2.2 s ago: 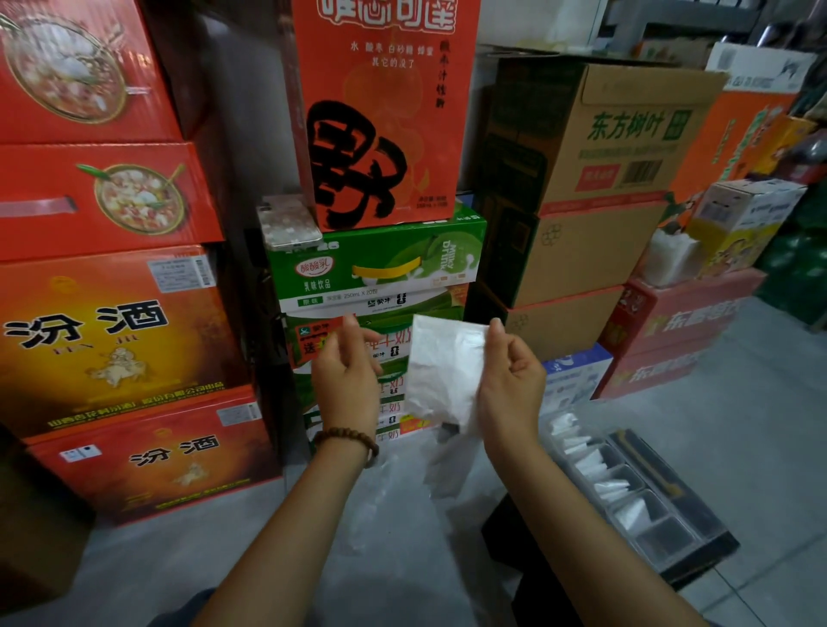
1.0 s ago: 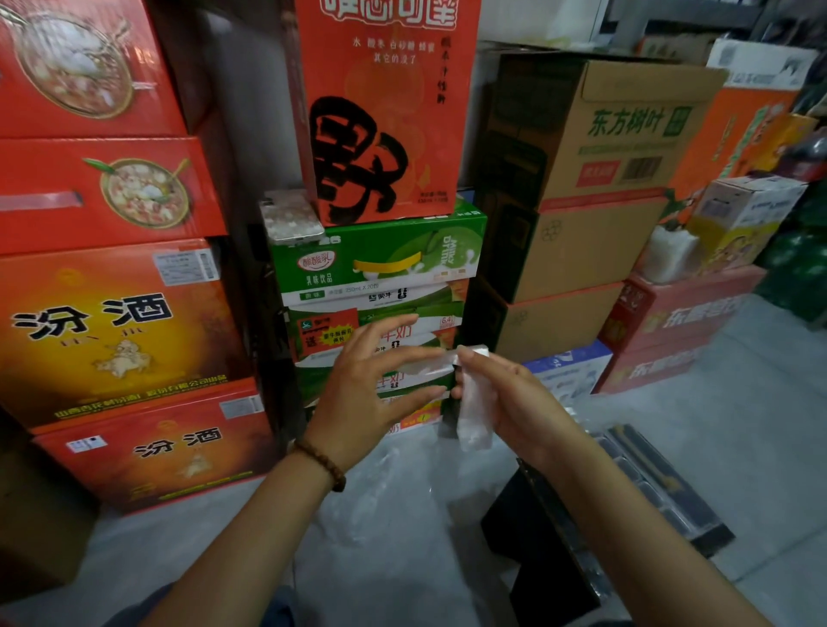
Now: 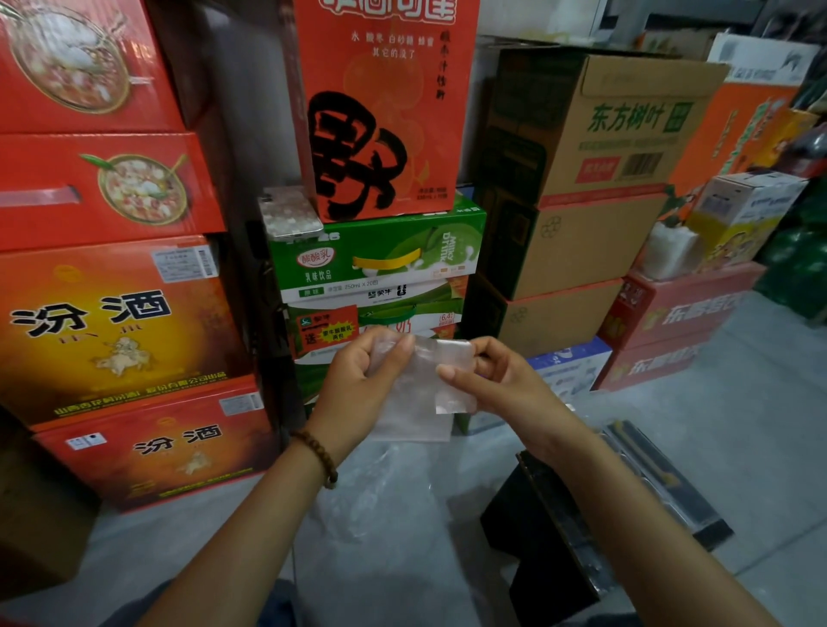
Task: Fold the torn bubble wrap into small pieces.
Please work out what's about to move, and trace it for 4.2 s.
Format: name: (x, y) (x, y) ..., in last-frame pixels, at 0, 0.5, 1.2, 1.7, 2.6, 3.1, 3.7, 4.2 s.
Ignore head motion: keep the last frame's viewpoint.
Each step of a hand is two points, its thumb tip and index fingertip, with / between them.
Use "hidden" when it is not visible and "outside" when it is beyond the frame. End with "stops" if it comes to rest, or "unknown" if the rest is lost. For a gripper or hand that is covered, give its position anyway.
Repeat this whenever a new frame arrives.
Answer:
folded white plastic bag: (421, 388) (427, 369) (426, 376) (403, 351) (441, 346) (449, 324) (426, 342) (419, 339)
left hand: (411, 338)/(415, 357) (443, 371)/(437, 365) (439, 388)/(433, 372) (417, 363)/(408, 351) (412, 357)/(419, 355) (410, 334)/(423, 363) (425, 334)/(427, 333) (416, 330)/(416, 331)
right hand: (433, 373)/(449, 362) (449, 357)/(440, 349) (456, 346)/(449, 359) (459, 341)/(436, 312) (454, 355)/(445, 354) (474, 335)/(461, 346) (453, 337)/(439, 356) (459, 332)/(451, 332)

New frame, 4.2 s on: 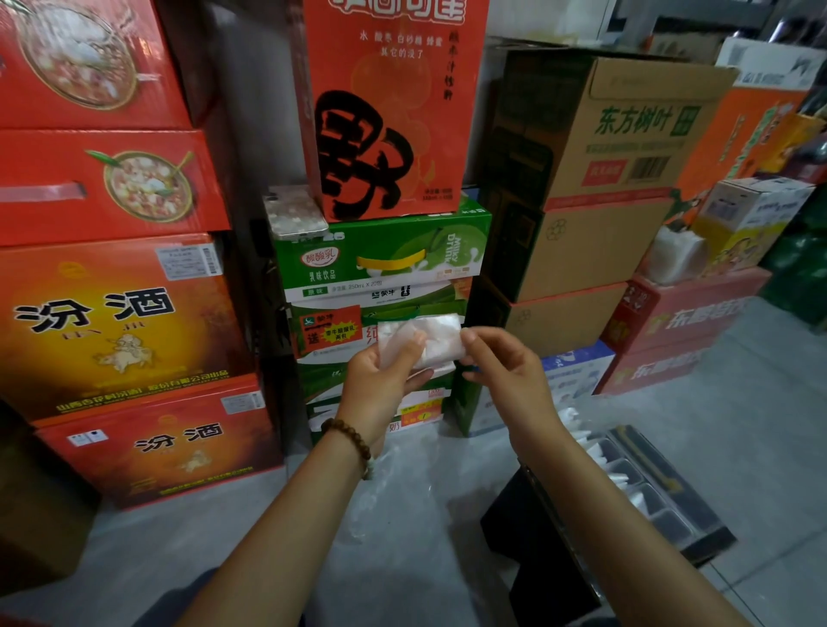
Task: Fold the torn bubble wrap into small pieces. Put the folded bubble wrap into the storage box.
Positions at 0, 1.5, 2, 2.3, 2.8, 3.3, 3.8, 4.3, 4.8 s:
folded white plastic bag: (424, 341) (444, 354) (435, 365) (436, 361) (437, 378) (446, 370) (509, 357) (621, 376) (653, 444)
left hand: (421, 332)/(421, 332) (386, 308)/(399, 322) (428, 354)/(433, 349) (424, 352)/(409, 347) (434, 368)/(440, 350) (440, 360)/(432, 357) (504, 351)/(507, 354) (608, 371)/(620, 375) (640, 438)/(646, 443)
right hand: (464, 334)/(456, 334) (472, 328)/(476, 354) (442, 379)/(444, 385) (456, 362)/(469, 344) (452, 369)/(452, 355) (461, 357)/(457, 359) (516, 361)/(497, 369) (634, 377)/(619, 383) (667, 444)/(661, 452)

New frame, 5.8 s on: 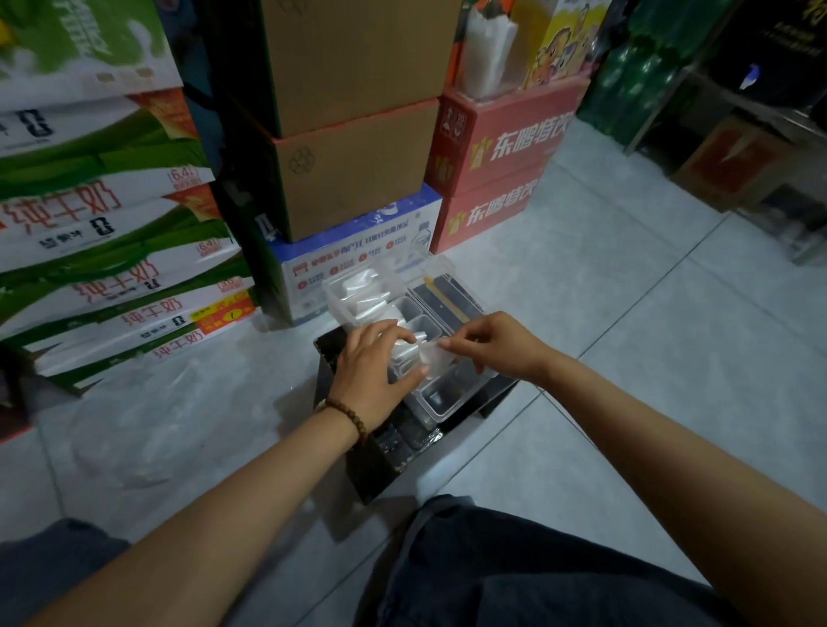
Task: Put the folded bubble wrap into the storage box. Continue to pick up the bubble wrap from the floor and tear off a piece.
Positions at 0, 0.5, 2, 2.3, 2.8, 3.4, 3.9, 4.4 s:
folded white plastic bag: (433, 357) (430, 367) hidden hidden hidden hidden (365, 413) hidden
clear plastic bag with handles: (145, 420) (145, 420) (145, 420) (123, 414) (95, 324) (35, 263) (69, 300) (13, 325)
left hand: (427, 364)/(420, 338) (434, 368)/(428, 366) (110, 434)/(113, 483) (117, 432)/(123, 455) (32, 288)/(35, 273) outside outside outside
right hand: (438, 341)/(445, 355) (439, 356)/(444, 361) (157, 433)/(165, 447) (131, 440)/(136, 444) (153, 272)/(198, 262) (114, 307)/(172, 290) (225, 273)/(253, 275) (38, 152)/(129, 158)

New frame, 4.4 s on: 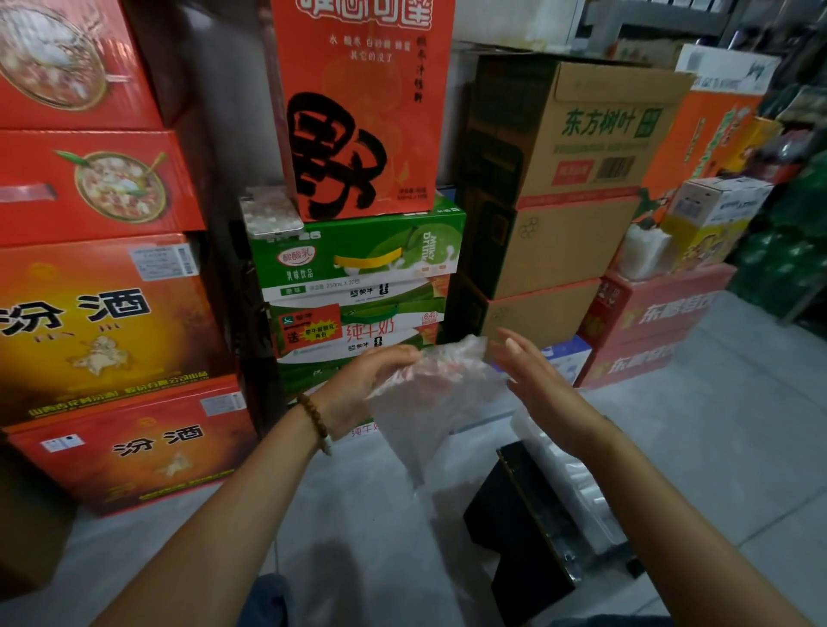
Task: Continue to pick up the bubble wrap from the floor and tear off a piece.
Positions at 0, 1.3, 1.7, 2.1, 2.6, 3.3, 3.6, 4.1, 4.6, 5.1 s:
clear plastic bag with handles: (433, 401) (416, 387) (417, 388) (408, 386) (404, 372) (415, 390) (408, 414) (399, 382) (395, 389) (392, 453)
left hand: (422, 354)/(435, 374) (344, 311)/(344, 321) (344, 308)/(353, 326) (329, 306)/(340, 328) (317, 306)/(328, 329) (387, 309)/(395, 328) (343, 301)/(384, 332) (335, 316)/(354, 325) (336, 308)/(355, 316) (335, 329)/(349, 340)
right hand: (501, 336)/(488, 329) (480, 361)/(483, 355) (483, 369)/(479, 368) (488, 366)/(493, 363) (512, 335)/(510, 351) (476, 345)/(477, 331) (441, 362)/(443, 380) (441, 324)/(427, 334) (446, 318)/(434, 345) (430, 357)/(414, 368)

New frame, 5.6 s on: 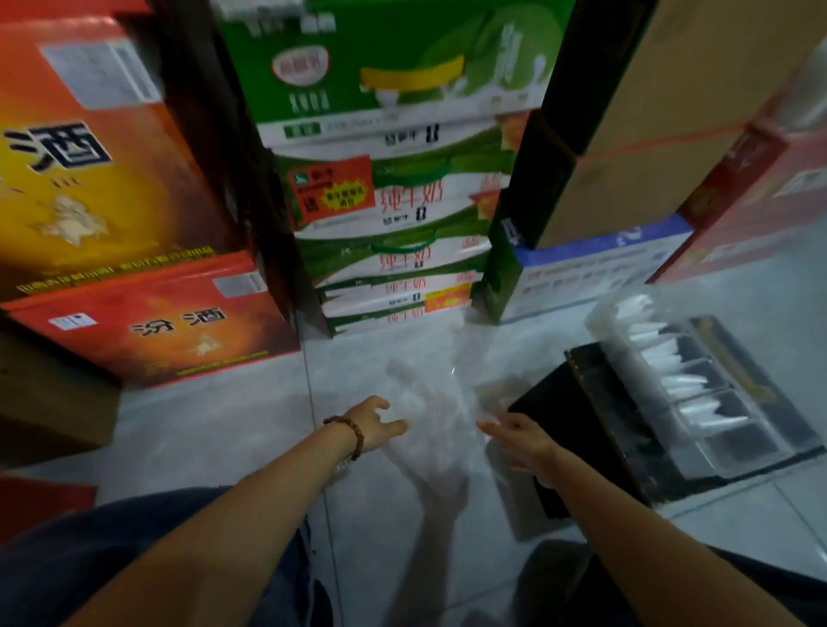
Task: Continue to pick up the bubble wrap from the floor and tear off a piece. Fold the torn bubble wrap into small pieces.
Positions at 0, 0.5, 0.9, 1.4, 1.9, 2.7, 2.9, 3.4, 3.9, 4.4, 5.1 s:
clear plastic bag with handles: (433, 394) (433, 394) (434, 397) (477, 339) (471, 326) (491, 274) (493, 251) (489, 275) (492, 285) (490, 282) (514, 258)
left hand: (411, 419)/(388, 406) (430, 434)/(414, 418) (428, 432)/(408, 429) (465, 282)/(455, 282) (398, 167)/(399, 202) (368, 128)/(347, 119) (449, 154)/(456, 137) (441, 155)/(482, 146) (438, 153)/(461, 154) (463, 159)/(473, 166) (484, 223)/(488, 226)
right hand: (479, 428)/(489, 433) (464, 435)/(479, 450) (457, 432)/(466, 434) (478, 332)/(482, 333) (598, 226)/(578, 237) (581, 161)/(525, 163) (567, 146)/(503, 140) (496, 151)/(453, 157) (520, 161)/(492, 174) (522, 164)/(495, 190) (578, 146)/(531, 167)

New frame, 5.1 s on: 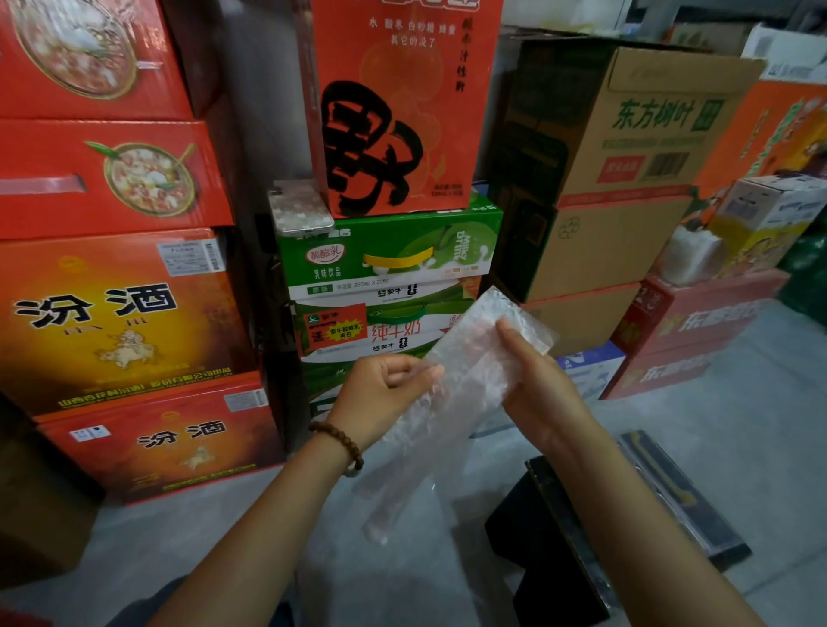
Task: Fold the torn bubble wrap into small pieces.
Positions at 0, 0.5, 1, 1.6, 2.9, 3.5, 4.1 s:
clear plastic bag with handles: (455, 394) (489, 361) (436, 360) (439, 409) (438, 393) (439, 387) (434, 395)
left hand: (443, 368)/(444, 370) (424, 353)/(431, 354) (415, 343)/(417, 345) (413, 346)/(409, 323) (416, 331)/(410, 346) (417, 329)/(413, 360) (418, 324)/(422, 348)
right hand: (497, 323)/(473, 330) (555, 305)/(530, 304) (460, 351)/(454, 344) (472, 347)/(485, 337) (469, 331)/(459, 340) (456, 327)/(452, 337) (453, 328)/(445, 354)

